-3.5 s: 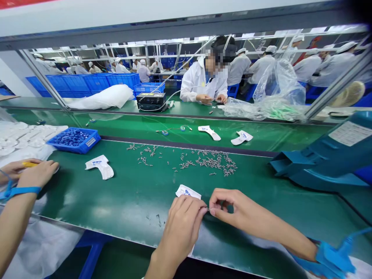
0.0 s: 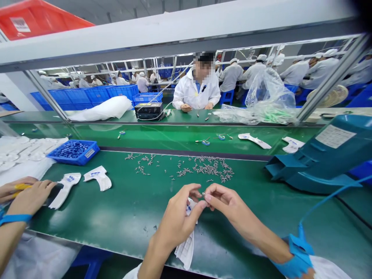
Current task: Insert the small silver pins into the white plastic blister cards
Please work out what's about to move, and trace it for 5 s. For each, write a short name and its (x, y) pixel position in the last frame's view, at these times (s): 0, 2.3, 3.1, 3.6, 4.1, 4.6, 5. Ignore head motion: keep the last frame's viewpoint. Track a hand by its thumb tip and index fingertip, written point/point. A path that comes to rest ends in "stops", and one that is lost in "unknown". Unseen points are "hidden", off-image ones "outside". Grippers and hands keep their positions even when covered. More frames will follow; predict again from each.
white plastic shell with blue buttons: (188, 229) (193, 204) (192, 209) (192, 210) (192, 208) (195, 209) (196, 210)
left hand: (201, 198)/(203, 195) (205, 229)/(206, 211) (199, 233)/(197, 205) stops
right hand: (204, 195)/(205, 202) (230, 170)/(228, 174) (195, 213)/(200, 223) (194, 214)/(198, 221) (198, 212)/(199, 211) (209, 181)/(208, 183) (209, 191)/(207, 193)

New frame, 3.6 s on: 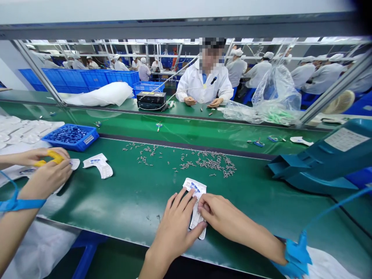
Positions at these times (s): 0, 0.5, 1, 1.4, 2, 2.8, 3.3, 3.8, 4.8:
white plastic shell with blue buttons: (196, 201) (197, 200) (200, 201) (200, 202) (200, 201) (198, 200) (199, 201) (198, 196) (260, 131)
small silver pin: hidden hidden hidden (211, 185) (204, 209) (202, 212) (200, 211) hidden hidden
left hand: (203, 223)/(202, 198) (202, 222)/(201, 198) (201, 221)/(201, 199) (202, 222)/(200, 199) (203, 222)/(201, 198) (204, 223)/(200, 198) (203, 221)/(200, 198) (201, 217)/(198, 194) (130, 176)/(114, 169)
right hand: (199, 206)/(203, 213) (202, 204)/(203, 203) (213, 175)/(211, 177) (213, 185)/(211, 186) (205, 208)/(208, 214) (204, 212)/(208, 217) (202, 212)/(205, 205) (197, 208)/(199, 207) (234, 152)/(228, 149)

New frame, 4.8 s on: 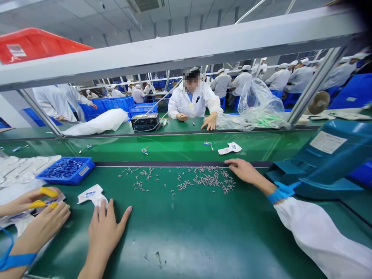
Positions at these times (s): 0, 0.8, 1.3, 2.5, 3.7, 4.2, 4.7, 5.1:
white plastic shell with blue buttons: (95, 196) (156, 216) (205, 232) (212, 236) stops
small clump of silver pins: hidden hidden (237, 176) (226, 192) (226, 189) (223, 189) stops
right hand: (230, 165)/(224, 163) (240, 182)/(235, 181) (244, 177)/(237, 177) (227, 190)/(228, 192) (228, 188)/(228, 191) (227, 192)/(224, 194) (224, 193)/(224, 196) (226, 191)/(225, 193)

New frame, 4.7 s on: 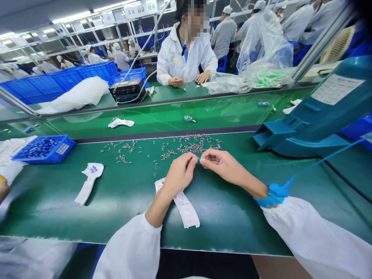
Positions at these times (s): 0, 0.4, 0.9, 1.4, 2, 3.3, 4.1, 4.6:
white plastic shell with blue buttons: (180, 200) (180, 200) (182, 200) (179, 200) (174, 200) (168, 199) stops
small clump of silver pins: (199, 160) (199, 157) (219, 144) (371, 63) hidden hidden hidden hidden
left hand: (200, 159)/(200, 166) (199, 155)/(199, 163) (182, 174)/(185, 180) unknown
right hand: (200, 160)/(201, 163) (202, 158)/(202, 160) (226, 144)/(225, 146) outside (223, 150)/(220, 153) (177, 199)/(181, 206) (181, 188)/(182, 192) (192, 167)/(192, 171)

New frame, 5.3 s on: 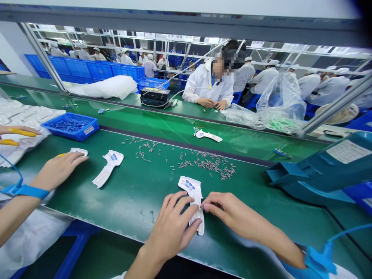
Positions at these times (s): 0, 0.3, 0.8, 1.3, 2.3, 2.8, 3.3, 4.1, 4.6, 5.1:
white plastic shell with blue buttons: (195, 198) (195, 197) (193, 198) (194, 197) (190, 190) (274, 143) stops
white plastic shell with blue buttons: (109, 167) (109, 167) (109, 167) (109, 167) (109, 167) (113, 172) (140, 185) (194, 210) stops
left hand: (198, 219)/(201, 211) (196, 214)/(200, 215) (198, 214)/(199, 204) (206, 225)/(198, 199) (197, 215)/(190, 188) (122, 188)/(118, 178) unknown
right hand: (202, 203)/(203, 214) (198, 207)/(199, 217) (197, 204)/(200, 210) (200, 206)/(202, 213) (194, 197)/(198, 186) (216, 142)/(214, 139) (239, 169)/(233, 164) (220, 173)/(218, 178) (217, 172)/(213, 174) (218, 173)/(214, 174)

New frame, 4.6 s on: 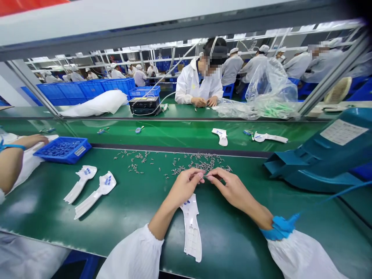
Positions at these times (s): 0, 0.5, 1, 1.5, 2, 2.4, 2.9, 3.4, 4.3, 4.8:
small clump of silver pins: (205, 176) (205, 176) (208, 174) (266, 144) (365, 117) hidden hidden hidden hidden hidden
small silver pin: hidden hidden hidden hidden hidden hidden (183, 219) (190, 228) (191, 224) hidden
left hand: (204, 174)/(208, 175) (207, 170)/(207, 174) (208, 173)/(208, 171) (208, 172)/(206, 167) (171, 199)/(174, 195) (177, 223)/(185, 220) (183, 227)/(188, 223) (195, 242)/(188, 214) (184, 227)/(182, 209) (166, 181)/(170, 183)
right hand: (209, 177)/(206, 179) (209, 178)/(206, 179) (211, 175)/(209, 177) (275, 147)/(271, 147) (347, 127)/(345, 125) (204, 178)/(202, 179) (181, 220)/(182, 217) (189, 225)/(194, 235) (190, 224)/(192, 225) (196, 216)/(198, 224)

